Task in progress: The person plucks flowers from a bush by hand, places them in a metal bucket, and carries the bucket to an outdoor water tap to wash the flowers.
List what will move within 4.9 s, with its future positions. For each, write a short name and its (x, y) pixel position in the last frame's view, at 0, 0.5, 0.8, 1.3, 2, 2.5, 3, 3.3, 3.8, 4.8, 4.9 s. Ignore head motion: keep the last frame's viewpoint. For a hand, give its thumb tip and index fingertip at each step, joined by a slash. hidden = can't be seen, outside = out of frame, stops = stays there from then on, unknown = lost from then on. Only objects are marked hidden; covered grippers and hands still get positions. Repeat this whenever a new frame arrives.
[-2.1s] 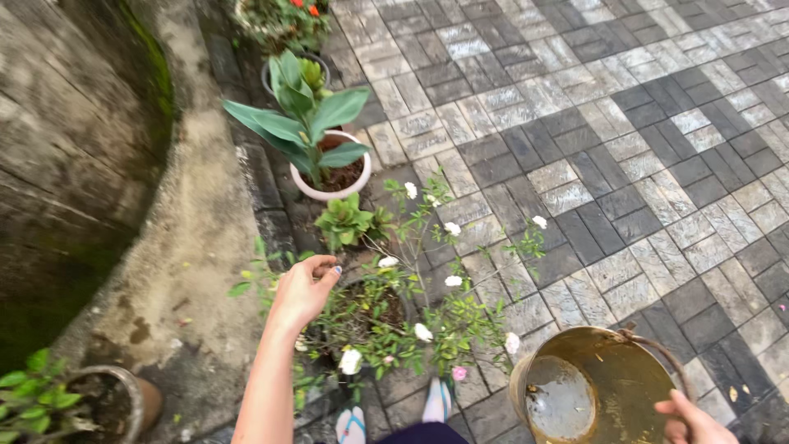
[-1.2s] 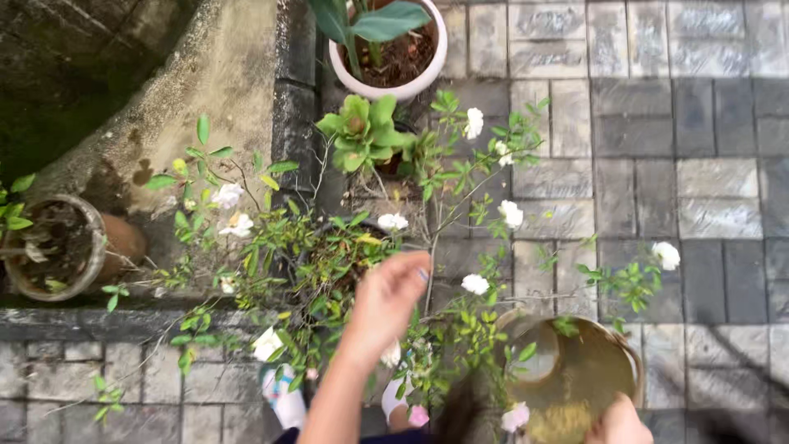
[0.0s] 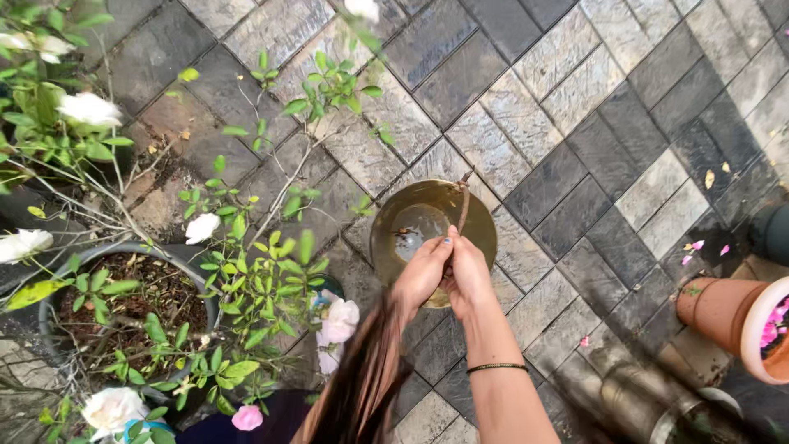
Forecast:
brass metal bucket: (433, 237) (409, 236) (413, 228) (411, 237) (421, 230) stops
left hand: (446, 242)/(453, 242) (433, 248)/(433, 239) (393, 248)/(398, 248) (166, 249)/(183, 220) outside outside outside outside outside outside outside
right hand: (453, 230)/(438, 240) (430, 237)/(417, 248) (404, 242)/(398, 245) (366, 227)/(368, 227) outside outside outside outside outside outside outside

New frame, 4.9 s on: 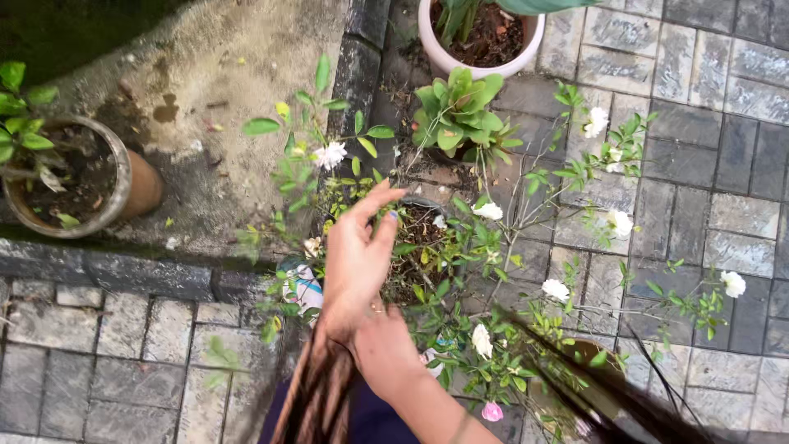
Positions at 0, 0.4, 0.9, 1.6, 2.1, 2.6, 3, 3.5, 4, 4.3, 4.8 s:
left hand: (391, 218)/(401, 192) (423, 255)/(430, 234) (444, 276)/(453, 261) (434, 279)/(439, 265) (431, 266)/(442, 254) (436, 254)/(446, 244) (420, 254)/(433, 241) (383, 255)/(388, 235) (431, 286)/(424, 256) (485, 310)/(495, 248) outside
right hand: (359, 350)/(354, 328) (369, 349)/(366, 347) (404, 321)/(405, 309) (452, 277)/(455, 268) (475, 326)/(486, 308) (487, 322)/(497, 303) (477, 337)/(474, 324) (497, 310)/(493, 300) (448, 324)/(462, 279) (485, 332)/(520, 293) outside

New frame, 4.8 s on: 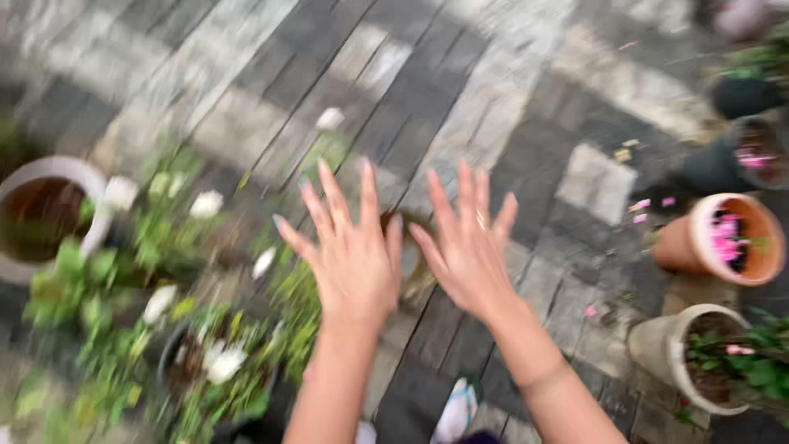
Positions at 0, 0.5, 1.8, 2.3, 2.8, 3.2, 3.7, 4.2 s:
left hand: (400, 231)/(366, 176) outside unknown
right hand: (418, 240)/(436, 183) outside unknown

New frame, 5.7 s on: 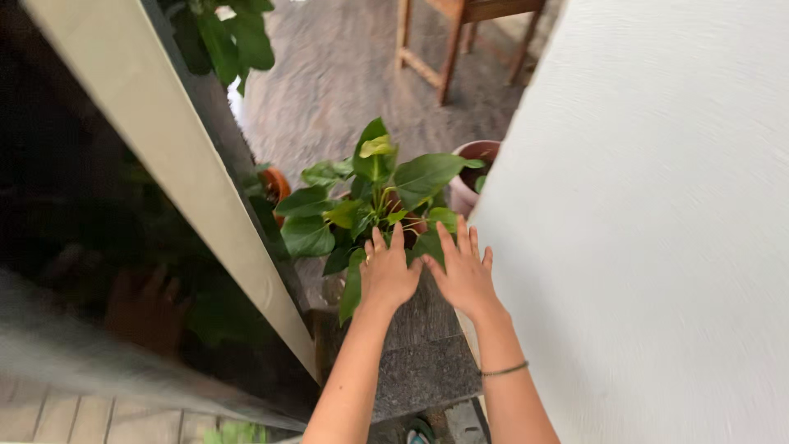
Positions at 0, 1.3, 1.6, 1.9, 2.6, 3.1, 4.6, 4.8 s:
left hand: (420, 261)/(394, 222) (387, 166)/(362, 127) (397, 184)/(389, 166) (385, 170)/(387, 165) (347, 164)/(346, 160) (353, 182)/(353, 167) (376, 232)/(371, 227) (377, 230)/(372, 225)
right hand: (426, 260)/(441, 226) (415, 156)/(429, 124) (403, 174)/(407, 162) (402, 176)/(399, 163) (366, 236)/(360, 208) (397, 257)/(394, 234) (400, 257)/(412, 249) (413, 244)/(414, 246)

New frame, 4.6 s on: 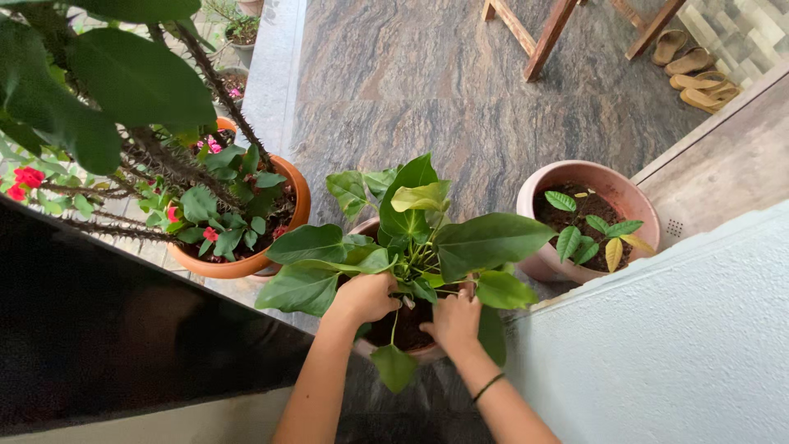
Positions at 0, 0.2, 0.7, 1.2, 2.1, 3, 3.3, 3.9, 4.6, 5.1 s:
left hand: (396, 307)/(392, 293) (398, 303)/(394, 290) (397, 297)/(399, 294) (425, 280)/(437, 275) (375, 230)/(373, 209) (387, 315)/(370, 318) (378, 319)/(373, 314) (383, 327)/(370, 314) (410, 321)/(392, 314) (397, 315)/(382, 289)
right hand: (426, 328)/(444, 317) (446, 311)/(448, 313) (442, 324)/(446, 320) (436, 306)/(466, 274) (388, 306)/(394, 242) (411, 350)/(409, 325) (398, 350)/(406, 328) (398, 334)/(424, 310) (429, 317)/(430, 296) (437, 315)/(431, 300)

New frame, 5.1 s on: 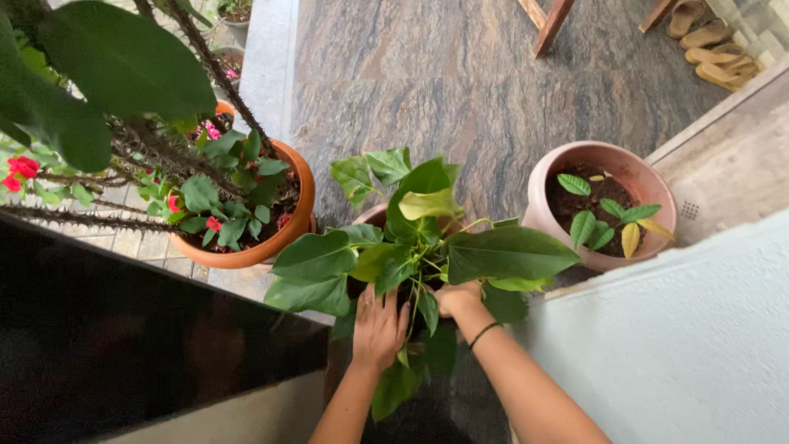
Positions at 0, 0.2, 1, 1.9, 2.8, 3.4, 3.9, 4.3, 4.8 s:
left hand: (406, 305)/(390, 278) (405, 308)/(389, 279) (402, 307)/(386, 280) (403, 308)/(390, 283) (410, 284)/(395, 291) (355, 250)/(346, 265) (415, 292)/(387, 253) (454, 295)/(441, 275) (392, 281)/(385, 268)
right hand: (446, 303)/(439, 288) (444, 308)/(440, 292) (424, 286)/(428, 255) (428, 318)/(446, 285) (431, 289)/(427, 274) (381, 257)/(384, 223) (405, 252)/(407, 221) (391, 252)/(381, 229) (400, 257)/(394, 245)

